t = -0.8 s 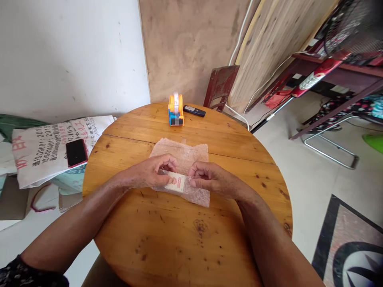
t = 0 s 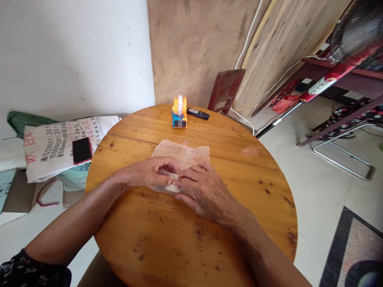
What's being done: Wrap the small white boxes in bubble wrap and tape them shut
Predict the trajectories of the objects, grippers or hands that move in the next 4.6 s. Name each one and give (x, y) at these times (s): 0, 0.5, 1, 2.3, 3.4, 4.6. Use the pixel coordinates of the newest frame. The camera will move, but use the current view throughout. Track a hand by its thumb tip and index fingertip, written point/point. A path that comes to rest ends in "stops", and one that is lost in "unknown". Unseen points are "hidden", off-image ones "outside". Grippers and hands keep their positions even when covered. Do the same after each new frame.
small white box with red logo: (173, 184) (170, 181) (169, 180) (185, 180) hidden hidden
bubble wrap sheet: (181, 163) (176, 166) (177, 166) (183, 165) (188, 174) (191, 175)
left hand: (175, 182)/(179, 174) (154, 174)/(157, 169) (158, 177)/(149, 175) (175, 185)/(175, 186) (176, 183)/(178, 188) (181, 190)/(185, 191)
right hand: (178, 193)/(176, 187) (179, 191)/(170, 183) (177, 190)/(172, 185) (181, 193)/(181, 179) (202, 186)/(208, 191) (189, 183)/(198, 169)

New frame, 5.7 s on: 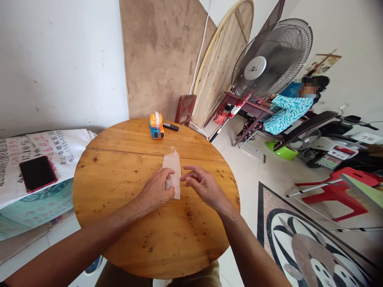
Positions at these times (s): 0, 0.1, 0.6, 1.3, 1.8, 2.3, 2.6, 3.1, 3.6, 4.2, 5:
left hand: (169, 187)/(174, 174) (169, 188)/(173, 174) (170, 188)/(175, 170) (171, 189)/(181, 180) (172, 189)/(181, 179) (172, 190)/(180, 180) (172, 190)/(181, 180) (172, 190)/(181, 180) (172, 189)/(181, 180) (173, 189)/(179, 180) (170, 186)/(166, 182)
right hand: (187, 178)/(182, 169) (187, 173)/(185, 172) (183, 166)/(171, 164) (172, 165)/(167, 157) (170, 153)/(172, 155) (173, 148)/(173, 148) (174, 159)/(169, 151) (171, 157)/(171, 154) (171, 152)/(174, 153) (167, 153)/(169, 153) (176, 161)/(173, 160)

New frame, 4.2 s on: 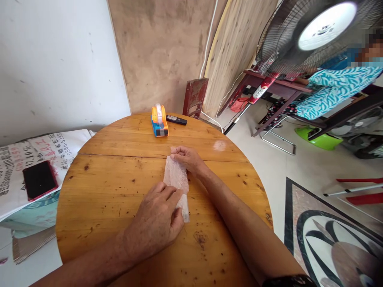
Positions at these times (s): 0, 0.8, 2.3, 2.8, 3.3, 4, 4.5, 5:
small white box with red logo: hidden hidden (172, 199) (169, 188) (172, 187) (172, 187) (174, 195) (175, 196)
bubble wrap sheet: (177, 183) (175, 193) (173, 190) (169, 182) (172, 181) (171, 184) (173, 192) (174, 194)
left hand: (176, 207)/(185, 195) (172, 204)/(168, 199) (172, 187)/(174, 185) (166, 177)/(166, 180) (176, 184)/(179, 173) (174, 182)/(174, 174) (177, 191)/(179, 181) (176, 191)/(176, 186)
right hand: (170, 157)/(173, 156) (177, 175)/(173, 174) (179, 177)/(176, 167) (168, 195)/(175, 156) (173, 185)/(177, 156) (180, 181)/(181, 157) (180, 180)/(176, 176) (182, 175)/(178, 177)

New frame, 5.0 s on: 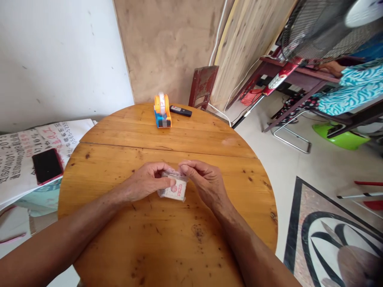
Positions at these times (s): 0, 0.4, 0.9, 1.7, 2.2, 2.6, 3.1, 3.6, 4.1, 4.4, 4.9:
small white box with red logo: (175, 187) (173, 182) (169, 184) (172, 183) (167, 184) (174, 182) (167, 183) (168, 183) stops
bubble wrap sheet: (174, 186) (172, 182) (168, 185) (171, 184) (165, 184) (173, 183) (166, 184) (167, 183) (167, 183) (167, 183) (170, 184)
left hand: (176, 182)/(177, 177) (173, 177)/(173, 177) (171, 174)/(172, 176) (169, 173)/(171, 173) (168, 172)/(171, 174) (169, 173)/(171, 175) (168, 172)/(170, 174) (168, 172)/(170, 174) (168, 172)/(170, 175) (169, 173)/(170, 175) (168, 173)/(171, 172)
right hand: (182, 166)/(179, 168) (180, 168)/(176, 170) (175, 176)/(166, 176) (177, 178)/(168, 177) (180, 181)/(170, 184) (182, 180)/(171, 182) (179, 183)/(169, 187) (180, 184)/(170, 189) (180, 185)/(170, 190) (182, 186)/(172, 193) (196, 172)/(190, 171)

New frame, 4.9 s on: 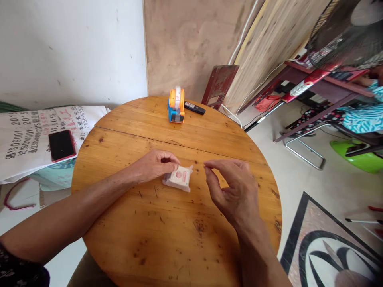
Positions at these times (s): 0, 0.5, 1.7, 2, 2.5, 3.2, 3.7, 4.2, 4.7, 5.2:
small white box with red logo: (179, 177) (180, 178) (177, 176) (181, 177) (175, 198) (173, 197) (171, 195) (174, 186) (178, 183) (178, 183)
bubble wrap sheet: (178, 178) (178, 177) (176, 175) (180, 176) (183, 183) (179, 185) (181, 181) (185, 170) (178, 170) (174, 168)
left hand: (179, 167)/(180, 166) (178, 164)/(182, 156) (172, 168)/(180, 153) (180, 177)/(186, 156) (185, 191)/(194, 151) (176, 174)/(187, 166) (172, 159)/(180, 153) (177, 155)/(172, 145) (161, 151)/(163, 139) (156, 147)/(161, 139)
right hand: (208, 169)/(202, 167) (185, 188)/(187, 155) (184, 176)/(182, 177) (194, 168)/(193, 170) (215, 151)/(214, 157) (192, 166)/(197, 178) (205, 158)/(208, 166) (210, 153)/(212, 160) (209, 152)/(210, 160) (210, 154)/(210, 149)

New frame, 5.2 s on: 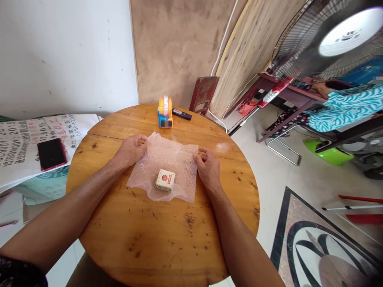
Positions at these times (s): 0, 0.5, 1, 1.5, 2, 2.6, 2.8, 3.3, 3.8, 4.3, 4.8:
small white box with red logo: (165, 179) (165, 179) (165, 179) (171, 174) (213, 160) (228, 171) stops
bubble wrap sheet: (165, 168) (166, 169) (167, 169) (168, 176) (169, 175) (167, 176) (166, 178) (165, 179) (164, 176) (165, 178) (170, 178)
left hand: (147, 149)/(152, 143) (149, 142)/(147, 130) (156, 180)/(174, 150) (166, 192)/(175, 154) (164, 200)/(176, 158) (165, 199)/(178, 160) (166, 172)/(170, 153) (149, 148)/(154, 143) (159, 140)/(157, 140) (154, 156)/(158, 149) (166, 205)/(170, 166)
right hand: (196, 154)/(197, 150) (195, 155)/(198, 147) (188, 164)/(185, 163) (174, 182)/(168, 166) (214, 166)/(212, 153) (179, 164)/(174, 153) (178, 164)/(175, 155) (177, 167)/(176, 159) (175, 168)/(184, 156) (175, 168)/(184, 156) (198, 157)/(197, 148)

